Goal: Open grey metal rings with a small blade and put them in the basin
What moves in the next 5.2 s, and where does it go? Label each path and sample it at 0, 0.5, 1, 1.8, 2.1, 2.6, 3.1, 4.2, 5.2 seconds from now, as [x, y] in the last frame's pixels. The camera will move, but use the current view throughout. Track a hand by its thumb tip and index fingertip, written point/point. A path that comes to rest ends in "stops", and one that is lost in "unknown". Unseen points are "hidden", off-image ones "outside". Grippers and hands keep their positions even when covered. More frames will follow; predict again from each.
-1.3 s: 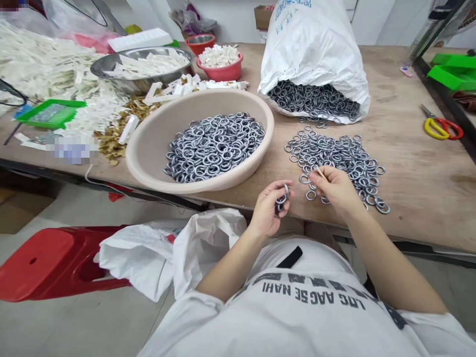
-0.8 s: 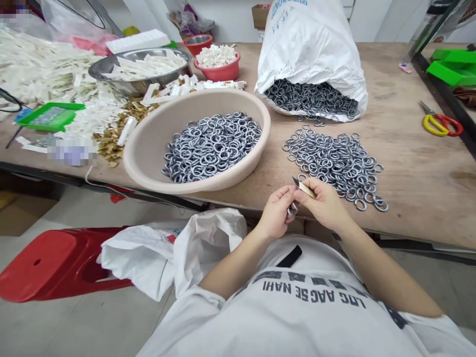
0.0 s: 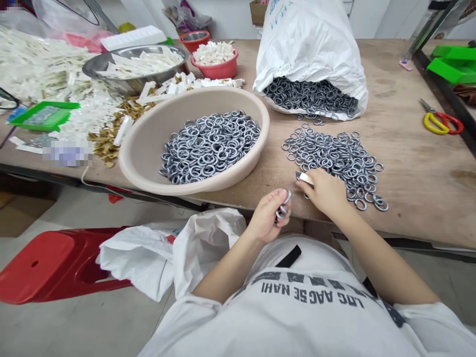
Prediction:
small blade with cream handle: [304, 178] [309, 175] [308, 188] [297, 193] [297, 193] [275, 195] [250, 138] hidden [322, 178]
handful of grey metal rings: [283, 206] [283, 200] [286, 198] [289, 198] [289, 199] [254, 205] hidden hidden hidden
single grey metal ring: [301, 182] [301, 189] [293, 189] [293, 186] [294, 186] hidden hidden hidden hidden
left hand: [290, 193]/[285, 206] [293, 192]/[291, 186] [294, 186]/[293, 192] [297, 183]/[293, 190] [298, 186]/[294, 193] [251, 188]/[253, 197] [220, 134]/[226, 140] [308, 120]/[308, 118] [288, 187]/[287, 188]
right hand: [301, 179]/[308, 179] [301, 179]/[303, 188] [297, 190]/[295, 183] [298, 196]/[300, 198] [299, 195]/[300, 199] [273, 198]/[274, 189] [251, 141]/[244, 130] [311, 121]/[311, 120] [311, 179]/[303, 174]

